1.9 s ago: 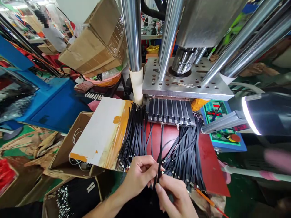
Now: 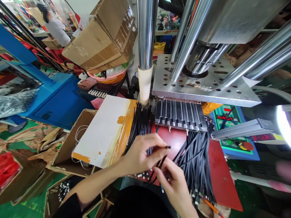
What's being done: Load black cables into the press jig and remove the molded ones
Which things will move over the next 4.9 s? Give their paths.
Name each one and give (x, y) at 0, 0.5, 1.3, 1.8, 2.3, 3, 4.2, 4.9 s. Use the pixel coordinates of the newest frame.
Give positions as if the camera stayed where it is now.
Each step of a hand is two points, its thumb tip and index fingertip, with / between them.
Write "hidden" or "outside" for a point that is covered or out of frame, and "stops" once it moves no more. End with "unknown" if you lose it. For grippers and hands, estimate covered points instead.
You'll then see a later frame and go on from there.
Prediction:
flat black cable: (157, 163) (158, 111) (158, 109) (159, 114) (160, 111) stops
flat black cable: (161, 165) (163, 110) (166, 110) stops
flat black cable: hidden hidden hidden hidden hidden (173, 167) (170, 174) (163, 140)
flat black cable: hidden hidden hidden hidden hidden (178, 160) (175, 172) (167, 143)
left hand: (169, 148)/(166, 152) (157, 105)/(160, 100) (163, 131)/(165, 120) (166, 103)/(162, 104) (139, 137)/(136, 143) (177, 165)/(182, 177) (178, 165)/(174, 173) (168, 111)/(168, 115)
right hand: (154, 170)/(159, 184) (161, 108)/(170, 117) (168, 109)/(166, 109) (171, 97)/(165, 93) (189, 157)/(194, 166) (176, 192)/(180, 209) (170, 171)/(163, 176) (161, 168)/(166, 181)

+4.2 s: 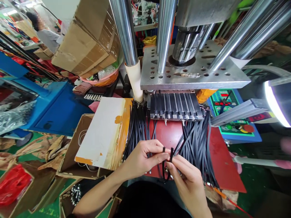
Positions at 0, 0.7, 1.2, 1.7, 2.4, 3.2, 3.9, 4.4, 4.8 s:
flat black cable: (164, 165) (158, 132) (166, 102) (167, 103) (169, 103) (166, 102) stops
flat black cable: (170, 162) (160, 133) (169, 98) (171, 98) (174, 99) (171, 103) stops
flat black cable: hidden hidden hidden hidden hidden hidden (160, 136) (171, 145) (176, 170)
flat black cable: hidden hidden hidden hidden hidden hidden hidden (176, 163) (187, 154)
left hand: (172, 156)/(171, 164) (161, 104)/(162, 109) (162, 119)/(168, 113) (167, 115)/(168, 113) (167, 114)/(166, 113) (171, 116)/(169, 102) (157, 146)/(154, 147) (181, 157)/(177, 171) (182, 179)/(179, 184)
right hand: (167, 163)/(161, 168) (157, 160)/(165, 173) (160, 99)/(168, 108) (164, 102)/(168, 103) (164, 101)/(168, 103) (176, 105)/(168, 100) (189, 149)/(194, 157) (173, 179)/(179, 194) (178, 154)/(176, 167)

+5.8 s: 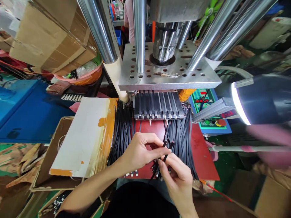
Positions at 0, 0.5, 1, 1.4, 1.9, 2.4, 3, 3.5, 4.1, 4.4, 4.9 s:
flat black cable: (163, 156) (158, 142) (162, 108) (164, 111) (164, 109) (163, 103) (163, 108) (158, 104) stops
flat black cable: (166, 157) (162, 142) (166, 106) (168, 106) (169, 104) (169, 105) (169, 107) (163, 104) stops
flat black cable: hidden hidden hidden hidden hidden hidden hidden (140, 131) (148, 162) (163, 151) (165, 174)
flat black cable: hidden hidden hidden hidden hidden hidden hidden hidden (174, 170) (172, 144) (174, 159)
left hand: (180, 153)/(166, 154) (173, 123)/(167, 129) (160, 105)/(161, 100) (162, 117)/(162, 112) (163, 124)/(164, 112) (170, 124)/(166, 108) (162, 94)/(161, 97) (136, 138)/(137, 139) (165, 159)/(156, 162) (171, 171)/(159, 175) (166, 182)/(164, 179)
right hand: (160, 161)/(161, 173) (152, 165)/(156, 177) (161, 105)/(170, 112) (161, 102)/(166, 107) (162, 102)/(168, 106) (173, 107)/(164, 104) (168, 90)/(160, 84) (171, 147)/(175, 154) (172, 175)/(176, 182) (163, 181)/(164, 189) (167, 158)/(165, 170)

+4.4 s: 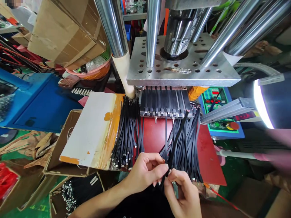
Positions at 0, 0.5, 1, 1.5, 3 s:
flat black cable: (166, 148) (166, 171) (172, 155) (169, 134) (177, 101)
flat black cable: (176, 142) (178, 157) (187, 157) (173, 136) (184, 103)
left hand: (174, 169)/(161, 172) (167, 179)/(165, 177) (191, 150)/(183, 155) (182, 105)/(173, 114) (185, 127)/(183, 110)
right hand: (165, 178)/(165, 186) (170, 156)/(167, 168) (176, 160)/(172, 161) (165, 162)/(168, 173) (192, 107)/(182, 103)

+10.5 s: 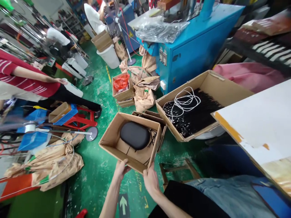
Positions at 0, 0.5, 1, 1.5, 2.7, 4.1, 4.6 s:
open cardboard box with black case: (130, 141) (125, 139) (134, 125) (135, 123) (194, 148) stops
left hand: (130, 156)/(129, 156) (110, 137)/(109, 137) (121, 123)/(121, 123) (119, 130)/(117, 129) (228, 131)/(229, 125) unknown
right hand: (146, 171)/(145, 162) (150, 157)/(154, 151) (146, 140)/(149, 139) (169, 165)/(165, 164) unknown

